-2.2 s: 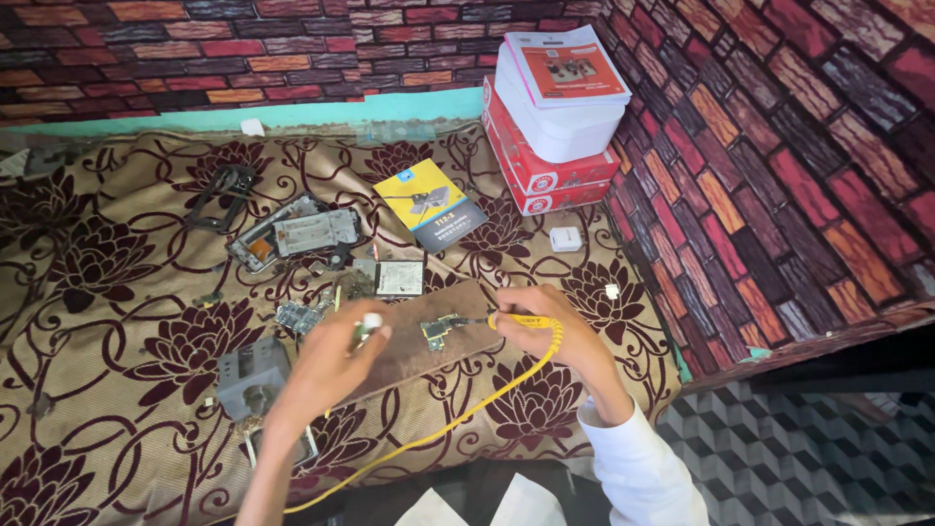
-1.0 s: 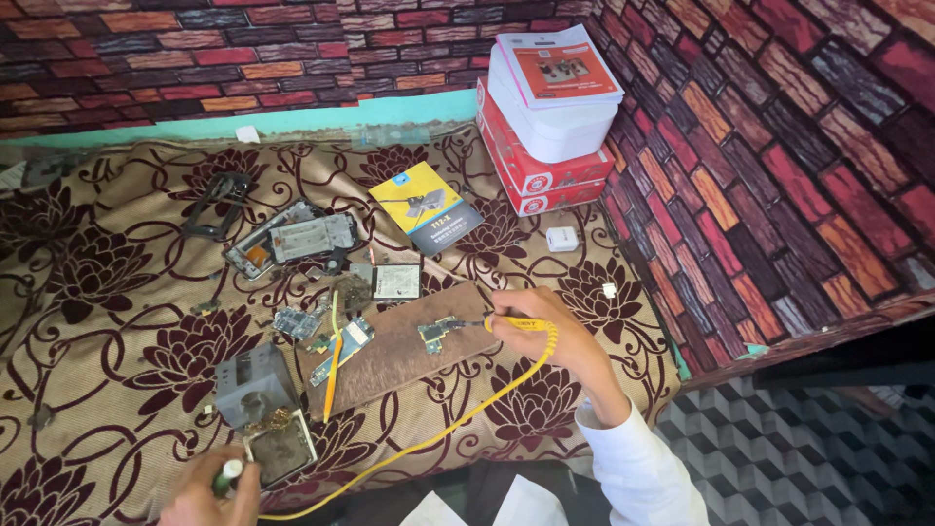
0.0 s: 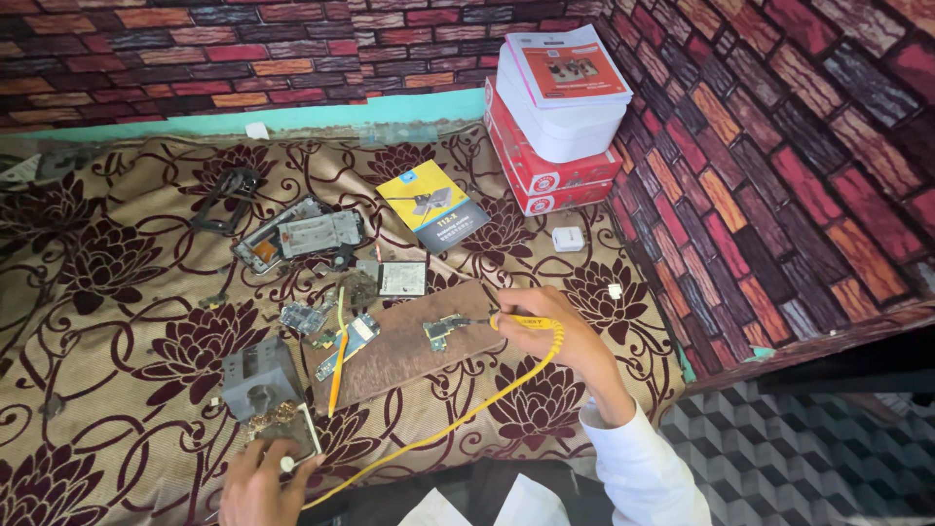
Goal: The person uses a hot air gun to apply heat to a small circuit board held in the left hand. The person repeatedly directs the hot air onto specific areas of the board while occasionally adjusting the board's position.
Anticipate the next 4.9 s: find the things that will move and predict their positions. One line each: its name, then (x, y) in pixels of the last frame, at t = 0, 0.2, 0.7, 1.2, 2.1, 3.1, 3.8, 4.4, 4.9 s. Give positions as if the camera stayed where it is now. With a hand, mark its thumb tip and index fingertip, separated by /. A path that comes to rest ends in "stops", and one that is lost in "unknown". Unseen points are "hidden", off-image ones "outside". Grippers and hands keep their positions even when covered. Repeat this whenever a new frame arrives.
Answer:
yellow soldering iron: (505, 321) (506, 321) (506, 321) (505, 322) (506, 322) (505, 324) (511, 336) stops
green screwdriver with white cap: (285, 466) (289, 459) (222, 454) (206, 503) (409, 362) (262, 448) (401, 332) (405, 337) (405, 338)
left hand: (318, 460)/(291, 448) (318, 457)/(294, 438) (255, 435)/(217, 417) (227, 449)/(215, 451) (429, 344)/(425, 337) (289, 434)/(258, 436) (399, 314)/(403, 341) (403, 315)/(405, 346) (401, 316)/(405, 348)
right hand: (498, 322)/(511, 319) (498, 322)/(512, 319) (498, 322)/(511, 319) (500, 321)/(512, 321) (498, 323)/(513, 322) (497, 324)/(515, 325) (505, 335)/(519, 335) (503, 338)/(516, 344) (503, 340)/(517, 346)

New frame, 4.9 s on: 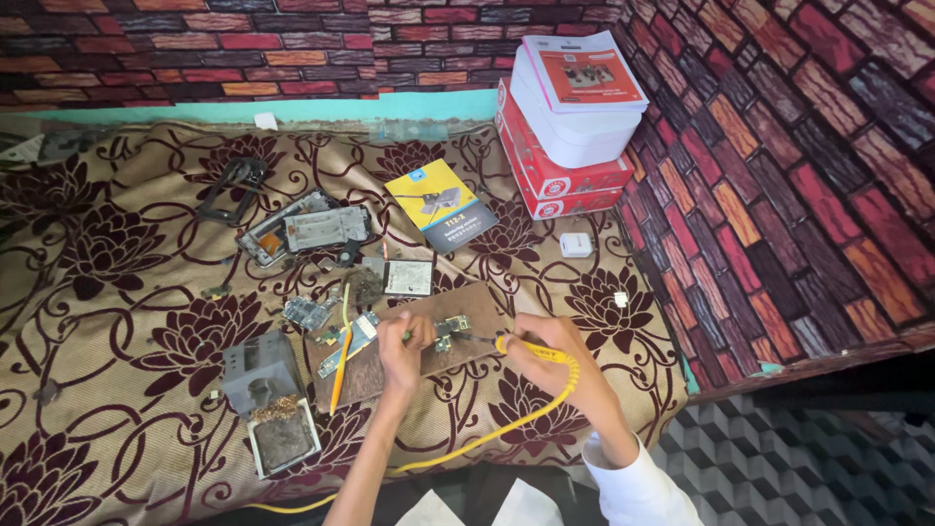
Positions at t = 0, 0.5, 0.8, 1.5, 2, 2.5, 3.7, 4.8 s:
yellow soldering iron: (511, 345) (509, 346) (517, 335) (513, 342) (510, 343) (513, 333) (509, 329) (522, 316)
right hand: (507, 344)/(521, 350) (503, 351)/(516, 352) (516, 330)/(522, 344) (506, 341)/(525, 344) (501, 347)/(513, 343) (510, 327)/(525, 341) (507, 325)/(515, 339) (524, 314)/(532, 327)

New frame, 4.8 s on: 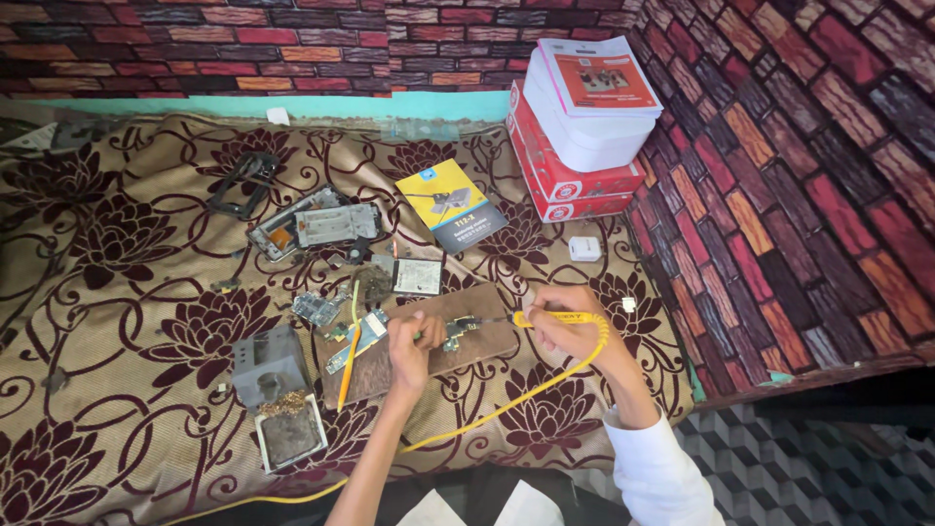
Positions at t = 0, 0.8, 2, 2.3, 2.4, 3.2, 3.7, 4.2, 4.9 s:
yellow soldering iron: (529, 319) (521, 299) (497, 288) (465, 277) (455, 277) (338, 388) (408, 330) (517, 294) (519, 295)
left hand: (417, 314)/(414, 345) (417, 323)/(414, 354) (427, 336)/(426, 364) (442, 346)/(436, 370) (443, 347)/(436, 369) (455, 378)/(453, 374) (437, 337)/(444, 348) (431, 345)/(429, 368) (424, 345)/(421, 368)
right hand: (531, 316)/(539, 329) (520, 303)/(528, 308) (500, 282)/(514, 292) (467, 272)/(480, 283) (455, 272)/(468, 282) (336, 403)/(361, 395) (418, 333)/(418, 330) (519, 291)/(527, 296) (519, 289)/(528, 297)

